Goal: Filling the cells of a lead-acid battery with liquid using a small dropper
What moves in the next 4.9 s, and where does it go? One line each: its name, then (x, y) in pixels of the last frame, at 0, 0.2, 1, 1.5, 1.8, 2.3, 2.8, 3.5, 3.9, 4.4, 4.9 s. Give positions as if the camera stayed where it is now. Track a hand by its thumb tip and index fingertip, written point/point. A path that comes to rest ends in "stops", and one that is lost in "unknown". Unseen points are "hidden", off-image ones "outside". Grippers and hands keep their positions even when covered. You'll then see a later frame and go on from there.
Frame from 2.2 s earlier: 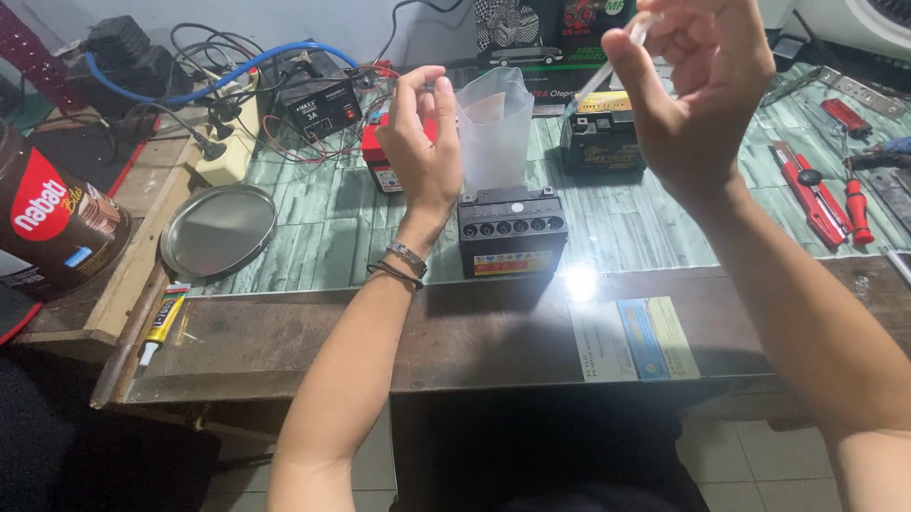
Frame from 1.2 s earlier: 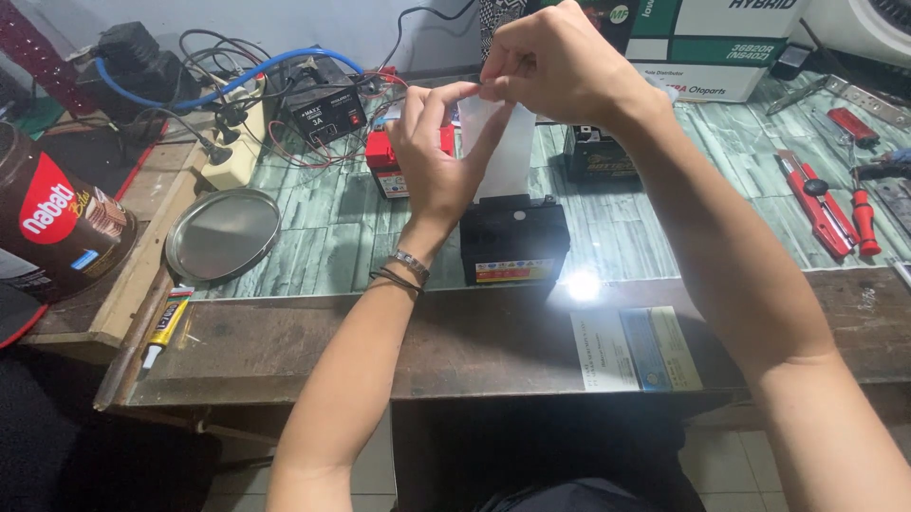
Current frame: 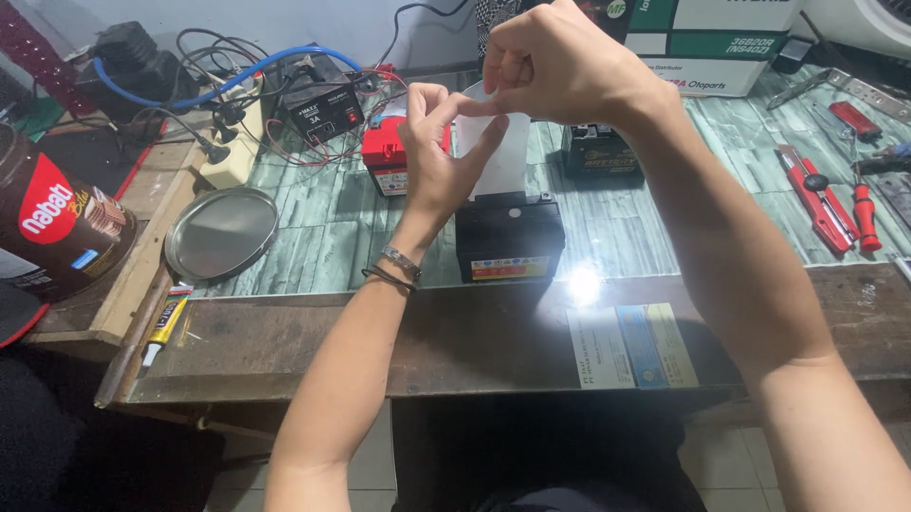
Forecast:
small clear plastic syringe dropper: (492, 111) (493, 110) (499, 111) (499, 111) (498, 110) (500, 105) (487, 97) (476, 91) (483, 78) (484, 71) (486, 70)
left hand: (505, 117)/(494, 108) (505, 121)/(493, 115) (504, 124)/(493, 117) (505, 124)/(493, 122) (505, 122)/(493, 121) (515, 129)/(496, 110) (493, 107)/(484, 103) (485, 101)/(475, 94) (449, 93)/(446, 80) (451, 92)/(450, 91) (452, 93)/(450, 95)
right hand: (466, 114)/(502, 99) (469, 108)/(491, 94) (496, 83)/(499, 64) (497, 54)/(502, 54) (497, 39)/(499, 31) (496, 39)/(497, 43) (472, 68)/(489, 55) (472, 98)/(486, 84) (481, 90)/(492, 77) (479, 85)/(496, 76) (481, 80)/(497, 69)

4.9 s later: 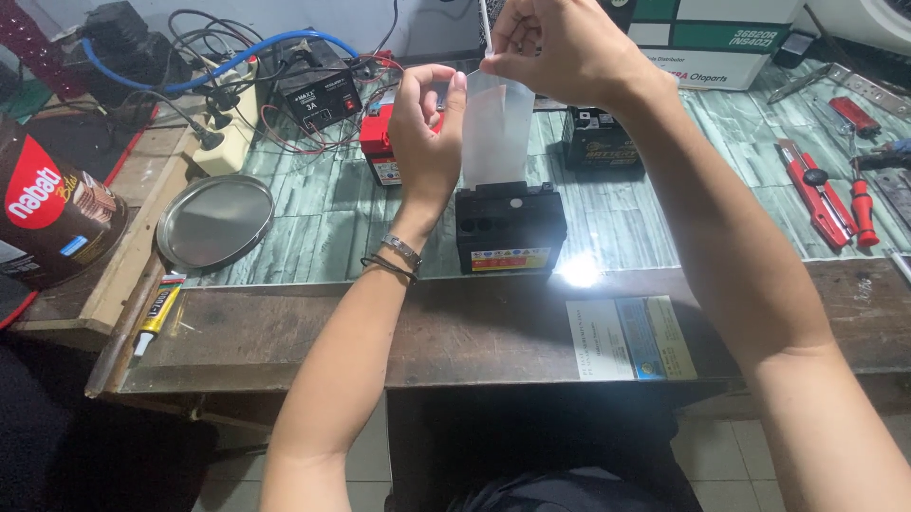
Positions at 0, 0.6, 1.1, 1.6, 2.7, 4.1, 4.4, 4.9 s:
small clear plastic syringe dropper: (491, 57) (507, 35) (538, 111) (526, 131) (515, 164) (509, 168) stops
left hand: (456, 79)/(454, 82) (458, 78)/(457, 84) (462, 80)/(459, 82) (463, 80)/(460, 82) (464, 80)/(462, 85) (464, 79)/(467, 78) (464, 78)/(468, 78) (465, 78)/(464, 53)
right hand: (486, 67)/(502, 56) (496, 45)/(518, 44) (526, 128)/outside (514, 155)/(564, 26) (500, 188)/(547, 87) (501, 189)/(524, 116) (505, 186)/(523, 134) (499, 189)/(520, 163)

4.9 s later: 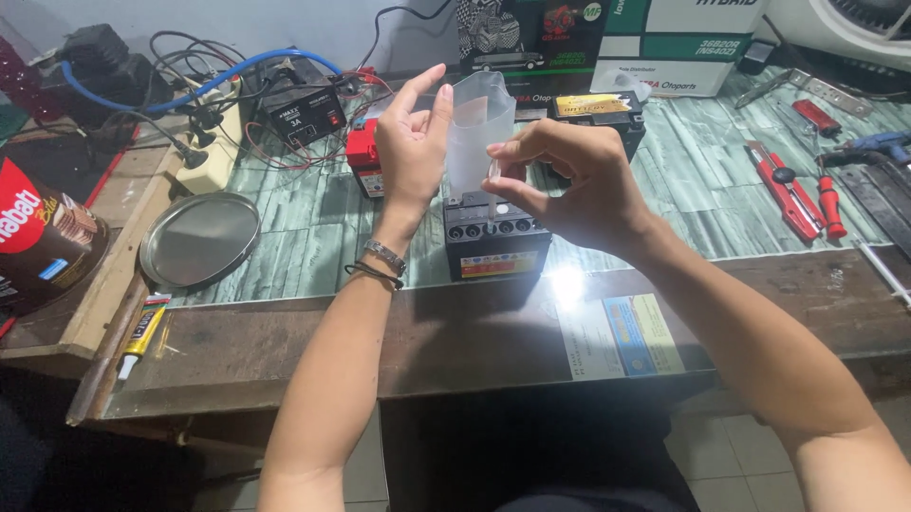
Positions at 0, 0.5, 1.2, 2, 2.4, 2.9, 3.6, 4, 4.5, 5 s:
small clear plastic syringe dropper: (494, 179) (493, 177) (491, 174) (487, 33) (467, 85) (469, 97) (469, 122) (471, 116) stops
left hand: (447, 88)/(445, 65) (448, 88)/(445, 72) (448, 89)/(443, 66) (426, 81)/(429, 65) (422, 82)/(418, 67) (481, 105)/(455, 79) (480, 110)/(462, 112) (479, 119)/(464, 117) stops
right hand: (485, 193)/(504, 167) (482, 183)/(494, 159) (481, 175)/(493, 152) outside (454, 80)/(472, 51) (455, 85)/(472, 83) (447, 109)/(477, 101) (439, 108)/(470, 95) (471, 93)/(474, 86) (475, 86)/(476, 83)

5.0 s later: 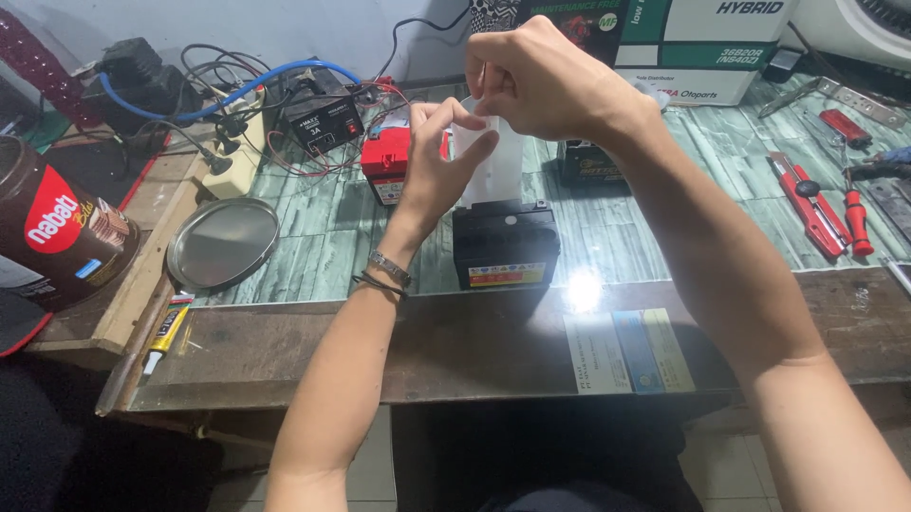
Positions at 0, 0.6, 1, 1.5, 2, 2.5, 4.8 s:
left hand: (495, 135)/(480, 133) (497, 134)/(480, 136) (497, 134)/(482, 136) (497, 135)/(483, 136) (498, 131)/(483, 132) (509, 133)/(490, 121) (448, 104)/(443, 101)
right hand: (487, 99)/(488, 96) (484, 88)/(483, 77) (486, 76)/(489, 67) (488, 61)/(490, 55) (489, 54)/(503, 53) (488, 40)/(500, 40) unknown

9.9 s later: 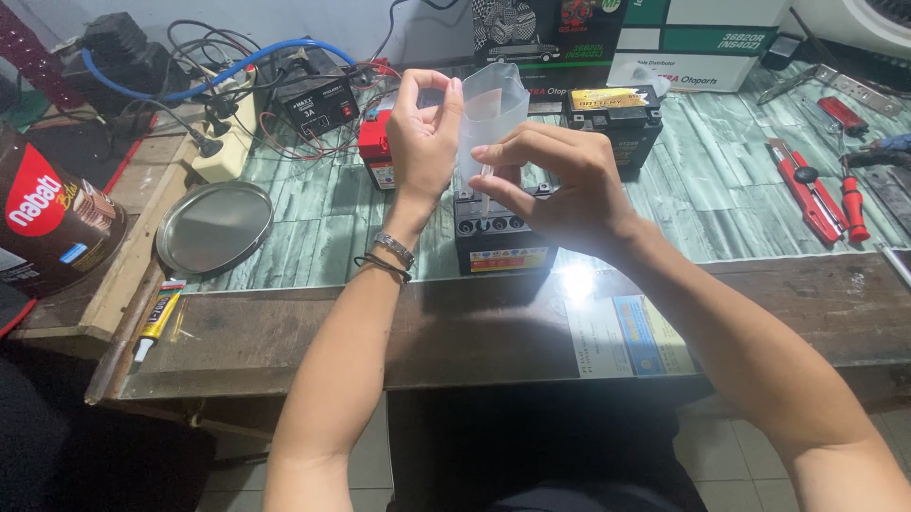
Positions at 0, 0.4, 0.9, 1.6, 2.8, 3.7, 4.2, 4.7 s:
small clear plastic syringe dropper: (487, 179) (534, 137) (512, 40) (491, 88) (494, 103) (492, 103) (496, 103) (493, 96)
left hand: (456, 82)/(451, 94) (458, 81)/(452, 94) (453, 80)/(449, 94) (469, 85)/(460, 88) (504, 104)/(493, 91) stops
right hand: (469, 187)/(484, 168) (533, 117)/(551, 94) (502, 5)/(546, 34) (489, 79)/(496, 71) (494, 95)/(501, 84) (494, 94)/(492, 88) (500, 93)/(497, 88) (495, 91)/(492, 81)

